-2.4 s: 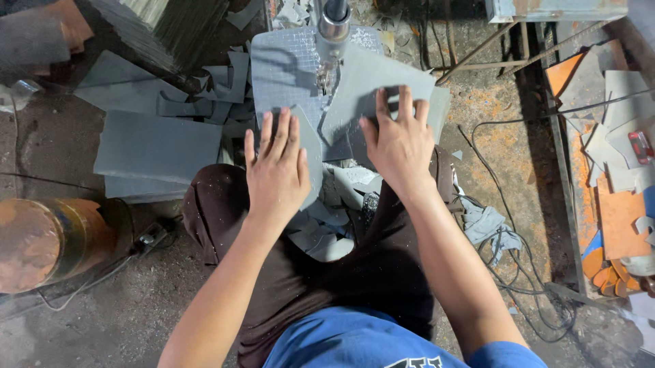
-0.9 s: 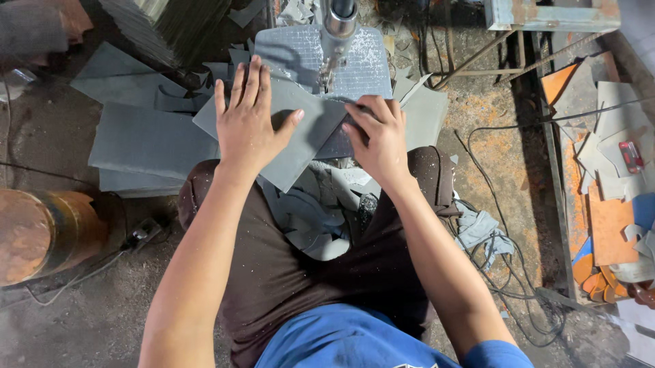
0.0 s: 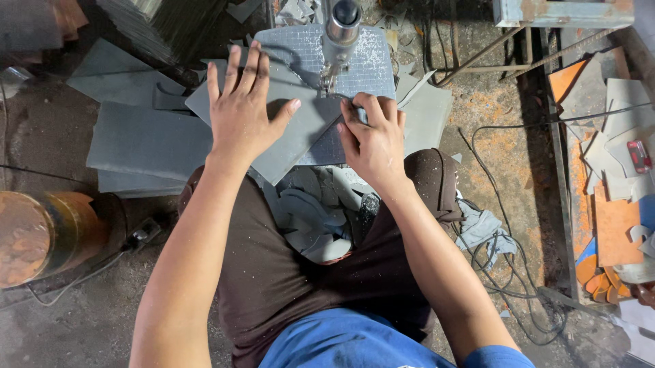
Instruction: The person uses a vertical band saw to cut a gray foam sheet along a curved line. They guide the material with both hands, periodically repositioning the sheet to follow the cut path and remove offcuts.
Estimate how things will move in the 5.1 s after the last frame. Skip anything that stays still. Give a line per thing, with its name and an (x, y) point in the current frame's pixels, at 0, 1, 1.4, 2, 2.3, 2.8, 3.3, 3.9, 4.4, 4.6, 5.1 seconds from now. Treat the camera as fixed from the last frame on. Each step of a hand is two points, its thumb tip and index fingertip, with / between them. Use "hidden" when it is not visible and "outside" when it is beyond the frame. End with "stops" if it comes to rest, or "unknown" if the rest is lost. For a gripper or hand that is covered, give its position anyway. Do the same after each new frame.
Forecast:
gray foam sheet: (271, 118) (271, 101) (271, 98) (271, 92) (272, 90) (270, 86) (269, 83) (258, 112) (287, 152) (288, 156) (295, 149)
left hand: (295, 102)/(262, 53) (292, 80)/(267, 43) (291, 76)/(266, 42) (290, 68)/(267, 34) (290, 65)/(267, 31) (288, 61)/(267, 27) (285, 55)/(266, 21) (278, 88)/(244, 58) (284, 156)/(240, 128) (293, 143)/(284, 107) (295, 134)/(292, 103)
right hand: (343, 129)/(342, 105) (343, 126)/(346, 97) (343, 123)/(345, 94) (342, 117)/(345, 88) (342, 115)/(344, 84) (344, 112)/(344, 83) (345, 107)/(343, 79) (362, 93)/(370, 69) (333, 163)/(339, 129) (334, 159)/(338, 127) (336, 151)/(340, 118)

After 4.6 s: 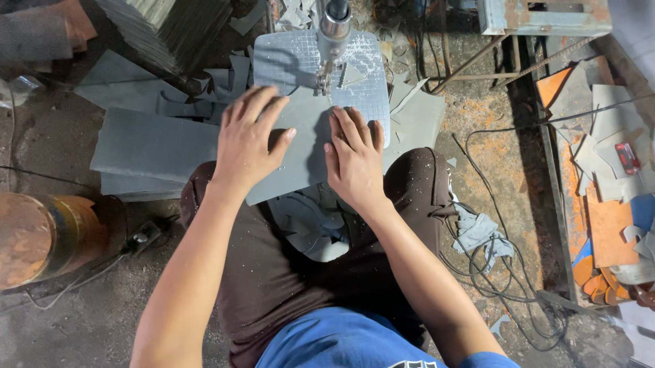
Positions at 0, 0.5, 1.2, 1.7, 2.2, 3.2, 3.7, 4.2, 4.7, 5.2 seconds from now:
gray foam sheet: (289, 144) (294, 139) (302, 139) (308, 141) (318, 140) (325, 141) (323, 138) (324, 136) (327, 130) (330, 124)
left hand: (293, 133)/(284, 98) (295, 125)/(292, 96) (297, 122)/(291, 99) (301, 122)/(291, 100) (308, 125)/(295, 107) (300, 126)/(310, 101) (303, 122)/(310, 97) (302, 121)/(308, 95) (302, 121)/(309, 92) (303, 116)/(306, 86)
right hand: (331, 147)/(334, 117) (333, 140)/(336, 109) (335, 132)/(336, 102) (341, 128)/(337, 101) (348, 122)/(338, 97) (354, 108)/(348, 84) (342, 127)/(352, 93) (344, 122)/(348, 90) (346, 113)/(346, 81) (349, 103)/(348, 71)

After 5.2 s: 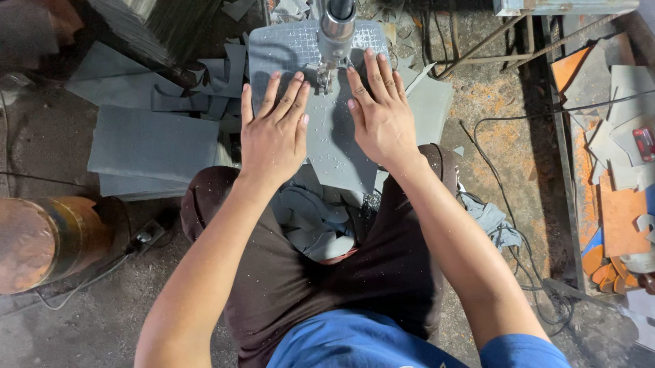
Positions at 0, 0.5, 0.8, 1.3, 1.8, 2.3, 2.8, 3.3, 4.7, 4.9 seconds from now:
gray foam sheet: (333, 125) (336, 119) (336, 118) (333, 112) (333, 108) (334, 102) (334, 98) (335, 94) (334, 85) (334, 83)
left hand: (303, 116)/(306, 84) (308, 113)/(308, 80) (308, 111)/(304, 77) (307, 110)/(303, 77) (306, 108)/(300, 76) (308, 103)/(299, 71) (309, 99)/(299, 65) (308, 96)/(299, 65) (306, 85)/(296, 53) (305, 84)/(296, 52)
right hand: (353, 102)/(351, 67) (356, 93)/(351, 61) (358, 91)/(358, 58) (354, 123)/(367, 86) (357, 116)/(364, 80) (359, 107)/(363, 73) (361, 101)/(363, 68) unknown

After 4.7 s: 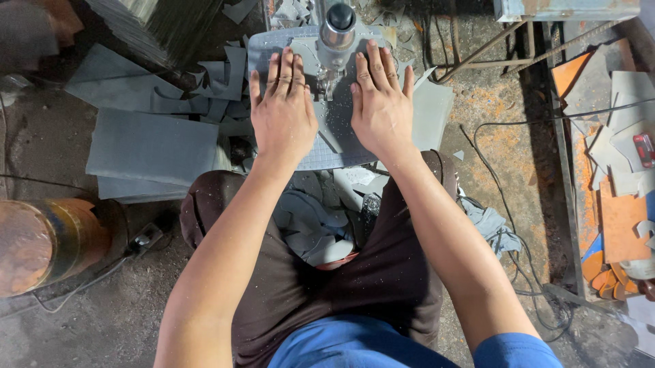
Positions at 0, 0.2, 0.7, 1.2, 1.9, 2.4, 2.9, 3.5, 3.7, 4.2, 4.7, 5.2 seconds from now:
gray foam sheet: (333, 90) (333, 89) (330, 84) (330, 80) (330, 82) (324, 81) (324, 78) (325, 73) (325, 72) (324, 68) (324, 65) (361, 65)
left hand: (305, 90)/(295, 58) (303, 89)/(295, 57) (302, 91)/(291, 54) (303, 87)/(290, 54) (301, 89)/(279, 54) (314, 131)/(290, 75) (318, 135)/(287, 71) (319, 129)/(291, 65) (319, 128)/(290, 63) (319, 123)/(290, 60) (320, 119)/(289, 56) (311, 153)/(278, 92)
right hand: (358, 88)/(363, 54) (358, 85)/(361, 51) (357, 75)/(358, 41) (356, 65)/(352, 31) (351, 104)/(367, 68) (351, 90)/(366, 51) (351, 85)/(365, 47) (352, 77)/(365, 40) (352, 76)/(365, 37) (354, 70)/(360, 30) (353, 69)/(357, 26) (366, 88)/(386, 53)

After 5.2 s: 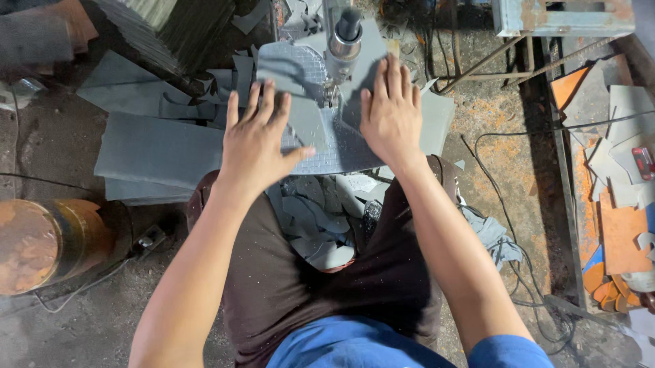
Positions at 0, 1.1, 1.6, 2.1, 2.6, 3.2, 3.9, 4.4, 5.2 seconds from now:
gray foam sheet: (362, 70) (310, 138) (303, 121) (302, 104) (302, 96) (304, 91) (303, 86) stops
left hand: (314, 153)/(282, 94) (295, 151)/(296, 121) (312, 108)/(299, 91) (307, 88)/(300, 74) (304, 79)/(307, 66) (303, 72)/(305, 59) (299, 67)/(303, 55) (300, 64)/(306, 52) (292, 66)/(295, 51)
right hand: (367, 91)/(387, 59) (349, 178)/(350, 148) (351, 154)/(348, 131) (349, 141)/(347, 124) (348, 134)/(345, 121) (343, 148)/(347, 127) (336, 162)/(351, 131) (335, 159)/(351, 129) (338, 150)/(355, 122)

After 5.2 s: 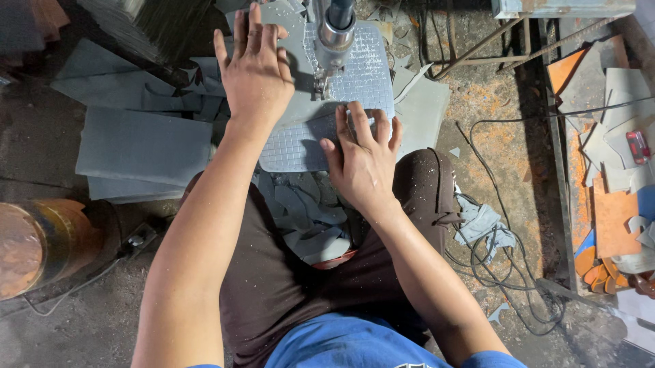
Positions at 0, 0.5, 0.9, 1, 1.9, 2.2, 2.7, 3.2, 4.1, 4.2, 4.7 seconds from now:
gray foam sheet: (285, 74) (277, 81) (275, 87) (273, 90) (272, 96) (271, 97) (265, 93) (264, 82) (255, 89) (255, 115) (287, 153)
curved gray foam offcut: hidden hidden hidden hidden hidden hidden hidden hidden (355, 45) (359, 48) (368, 66)
left hand: (274, 53)/(277, 37) (271, 64)/(265, 47) (269, 87)/(262, 62) (272, 93)/(261, 65) (284, 137)/(253, 72) (285, 137)/(250, 75) (284, 131)/(245, 73) (278, 121)/(245, 64) (273, 130)/(236, 74) (270, 158)/(237, 113) (278, 175)/(262, 151)
right hand: (324, 142)/(342, 112) (329, 130)/(346, 98) (336, 121)/(345, 90) (338, 119)/(343, 88) (338, 108)/(338, 74) (339, 104)/(337, 73) (340, 99)/(337, 78) (338, 95)/(338, 77) (352, 76)/(360, 46) (365, 82)/(377, 57) (333, 160)/(335, 133)

